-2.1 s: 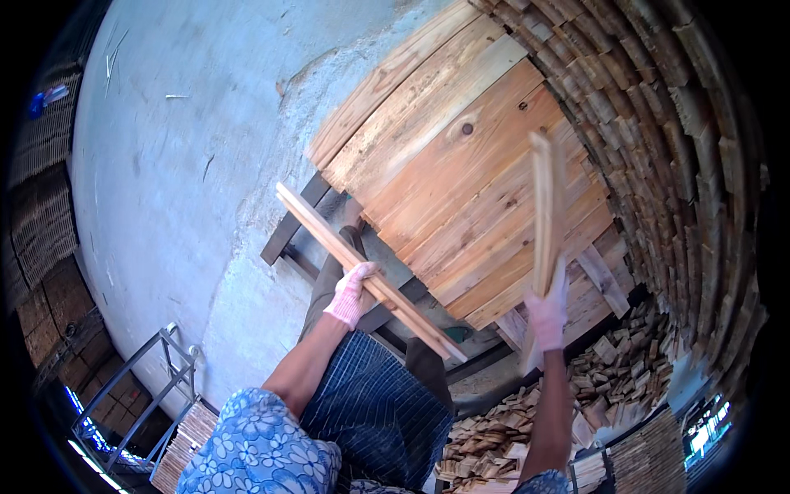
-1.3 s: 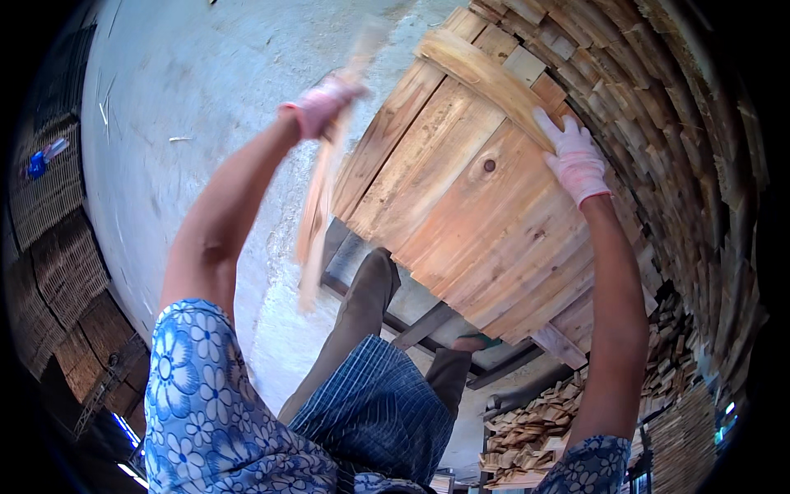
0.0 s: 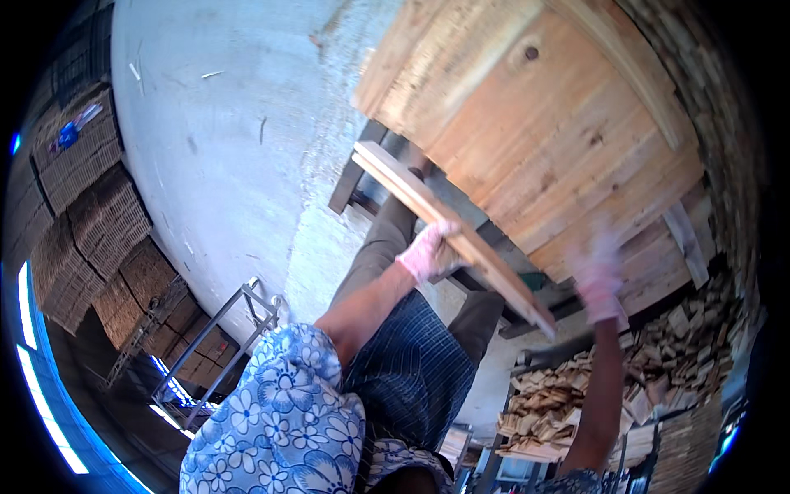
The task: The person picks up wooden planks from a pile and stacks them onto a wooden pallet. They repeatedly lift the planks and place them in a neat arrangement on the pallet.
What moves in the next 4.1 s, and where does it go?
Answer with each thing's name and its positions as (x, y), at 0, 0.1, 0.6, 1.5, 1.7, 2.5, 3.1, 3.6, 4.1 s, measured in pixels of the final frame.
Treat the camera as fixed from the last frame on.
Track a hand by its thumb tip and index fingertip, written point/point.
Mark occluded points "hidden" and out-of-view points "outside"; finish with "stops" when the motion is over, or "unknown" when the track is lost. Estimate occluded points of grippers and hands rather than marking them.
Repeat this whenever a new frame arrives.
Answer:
pair of pale wooden planks: (454, 235) (451, 241) (479, 153) stops
small bunch of knotted planks: hidden hidden hidden (641, 389) (641, 389) (632, 399) (607, 397) (602, 375) (578, 151)
left hand: (453, 225)/(463, 219) (449, 241)/(463, 227) (432, 168)/(455, 132) (528, 236)/(552, 214) (578, 378)/(598, 372) (609, 396)/(632, 368) (588, 392)/(595, 356) (528, 381)/(534, 326) (545, 155)/(508, 85)
right hand: (564, 250)/(585, 225) (500, 302)/(514, 254) (524, 201)/(506, 174) (532, 337)/(541, 327) (536, 392)/(540, 385) (604, 377)/(602, 366) (582, 386)/(577, 363) (540, 377)/(546, 353) (544, 213)/(593, 211)

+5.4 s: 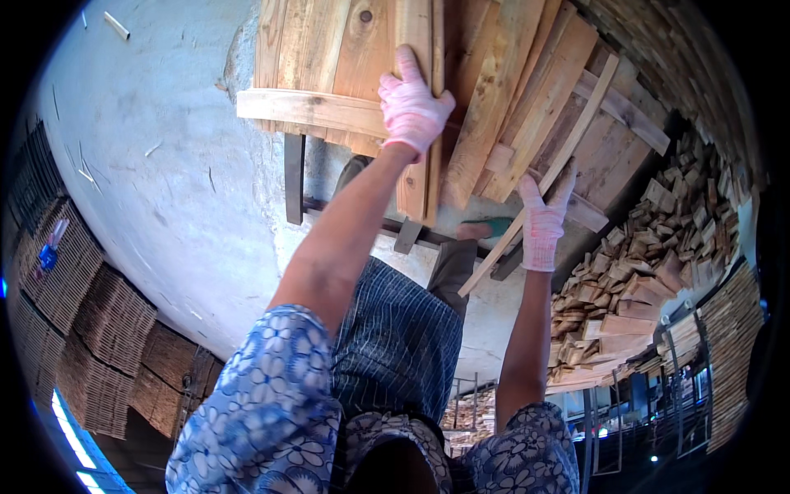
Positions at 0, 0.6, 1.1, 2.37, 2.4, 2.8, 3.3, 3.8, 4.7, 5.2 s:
small bunch of knotted planks: (418, 80) (309, 57) (353, 51) (427, 91) stops
brown wooden plank: (549, 179) (446, 80) (484, 117) (506, 107) stops
bunch of mixed wooden planks: (622, 333) (622, 333) (622, 333) (622, 333) (622, 333) (616, 334) (623, 343) (609, 344) (603, 225) (511, 130)
left hand: (443, 97)/(395, 50) (334, 85)/(290, 57) (368, 105)/(330, 58) (575, 268)/(575, 238) (584, 287)/(582, 258) (609, 314)/(602, 284) (616, 329)/(615, 312) (575, 340)/(577, 306) (558, 258)/(537, 209) (506, 194)/(467, 166)
right hand: (523, 180)/(567, 161) (415, 106)/(469, 72) (450, 151)/(500, 115) (585, 356)/(594, 352) (589, 363)/(596, 361) (593, 351)/(591, 355) (607, 329)/(608, 342) (579, 347)/(578, 343) (585, 264)/(584, 247) (584, 199)/(603, 185)

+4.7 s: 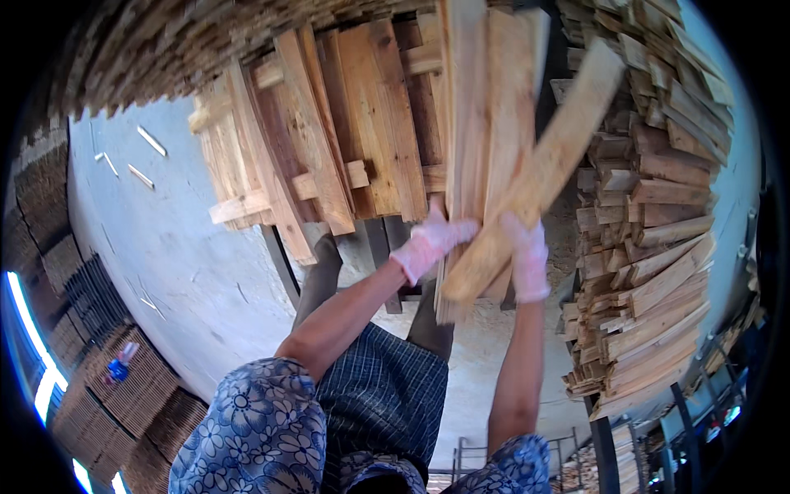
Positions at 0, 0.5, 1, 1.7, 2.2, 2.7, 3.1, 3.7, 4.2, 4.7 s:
bunch of mixed wooden planks: (494, 161) (376, 148) (380, 145) (378, 148) (379, 150) (375, 147) (382, 152) (389, 157) (400, 142) (450, 139)
left hand: (476, 229)/(442, 199) (407, 203)/(368, 199) (416, 202)/(376, 198) (416, 205)/(377, 200) (415, 206)/(373, 200) (412, 209)/(373, 203) (415, 207)/(375, 197) (414, 207)/(378, 198) (442, 197)/(411, 188) (473, 203)/(438, 168)
right hand: (504, 215)/(513, 203) (506, 163)/(519, 136) (469, 122)/(490, 104) (438, 133)/(463, 117) (421, 134)/(437, 113) (497, 138)/(536, 107) (462, 121)/(492, 106) (385, 146)/(409, 115) (506, 124)/(529, 99) (488, 136)/(496, 116)

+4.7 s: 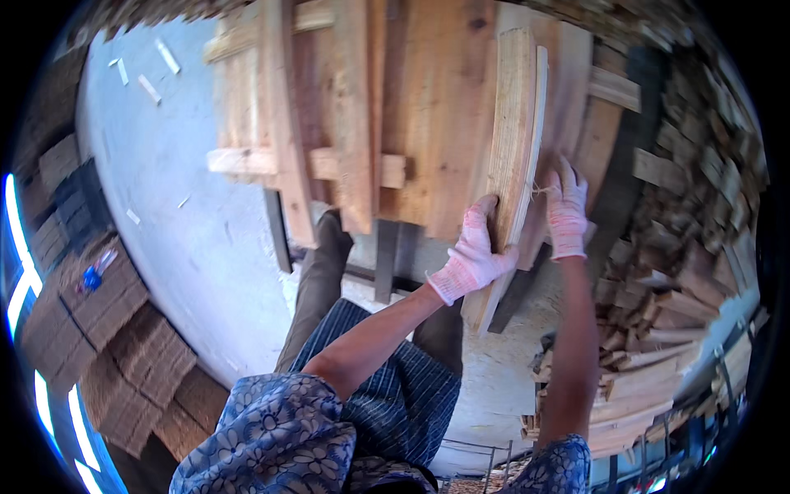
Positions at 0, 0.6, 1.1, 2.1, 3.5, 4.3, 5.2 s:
brown wooden plank: (354, 105) (354, 105) (354, 105) (354, 105) (354, 105) (354, 97) (486, 49)
bunch of mixed wooden planks: (512, 173) (521, 146) (522, 129) stops
flat pale wooden plank: hidden hidden hidden hidden (606, 141) (551, 140) (551, 140)
left hand: (509, 247)/(483, 194) (503, 158)/(485, 111) (482, 165)/(467, 114) (495, 168)/(481, 126) (507, 171)/(489, 127) (309, 102)/(265, 94) (297, 115)/(276, 121)
right hand: (546, 171)/(560, 150) (581, 123)/(590, 135) (736, 217)/(753, 224) (757, 182)/(750, 189) (590, 167)/(598, 178) (348, 106)/(396, 65) (487, 67)/(458, 29)

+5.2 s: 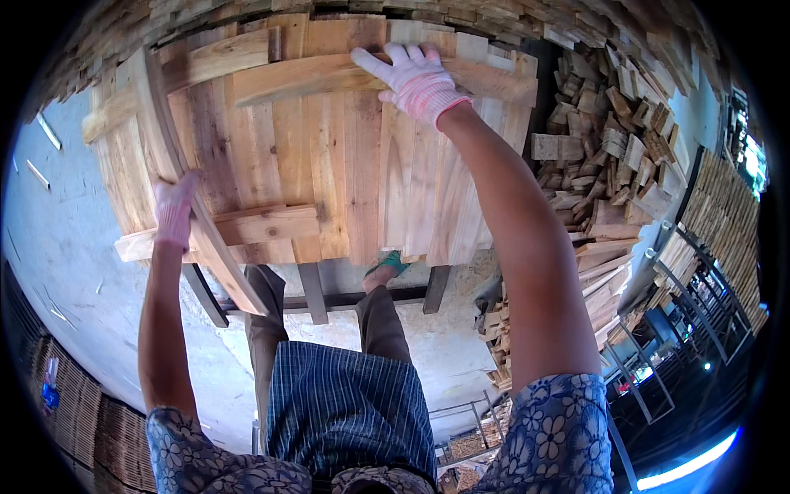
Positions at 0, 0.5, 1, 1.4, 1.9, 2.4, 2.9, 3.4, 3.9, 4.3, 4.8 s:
small bunch of knotted planks: (183, 191) (359, 311) (372, 274) (384, 263) (357, 297) (326, 278) (361, 238) (373, 232) (394, 227) stops
brown wooden plank: (383, 74) (397, 70) (400, 44) stops
flat pale wooden plank: (488, 204) (488, 204) (488, 204) (488, 161) (495, 151) (489, 147) (499, 140) stops
left hand: (195, 179)/(174, 187) (351, 305)/(358, 299) (359, 274)/(372, 261) (377, 266)/(391, 253) (328, 292)/(348, 279) (301, 278)/(318, 263) (259, 261)/(277, 243) (228, 235)/(252, 232) (306, 259)/(309, 256) (526, 377)/(532, 350) (528, 372)/(547, 350)
right hand: (381, 88)/(351, 54) (410, 86)/(377, 53) (458, 126)/(461, 92) (509, 170)/(513, 161) (508, 165)/(514, 157) (491, 168)/(508, 153) (404, 244)/(382, 233) (398, 234)/(368, 225) (456, 324)/(468, 308) (546, 380)/(551, 388) (551, 375)/(540, 369)

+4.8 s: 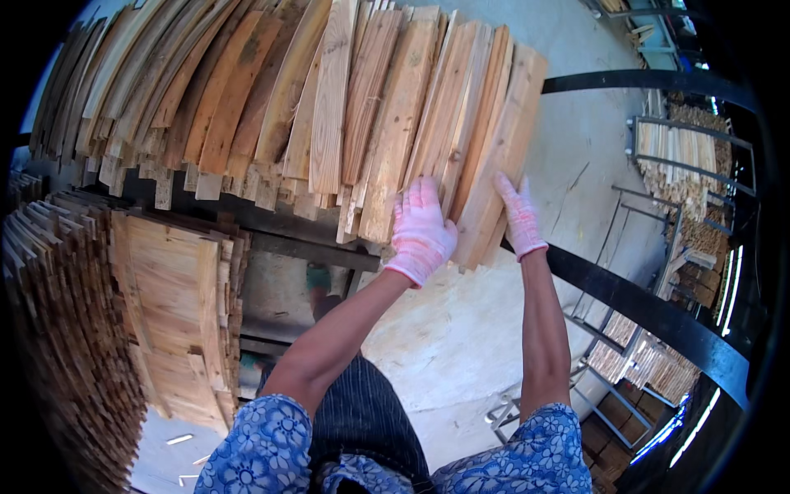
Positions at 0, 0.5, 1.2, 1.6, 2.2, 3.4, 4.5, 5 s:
bunch of reddish wooden planks: (479, 142) (456, 172) (317, 344) (198, 390) (185, 390) (174, 371) (171, 375) (176, 369)
left hand: (447, 223)/(421, 178) (409, 244)/(383, 197) (313, 352)/(323, 316) (230, 405)/(236, 392) (205, 391)/(212, 393) (189, 394)/(179, 401) (191, 382)/(195, 381) (192, 411)/(189, 416)
right hand: (499, 172)/(507, 170) (461, 210)/(478, 201) (374, 351)/(373, 324) (212, 396)/(218, 364) (200, 386)/(188, 354) (192, 372)/(169, 344) (192, 369)/(169, 346) (183, 369)/(160, 347)

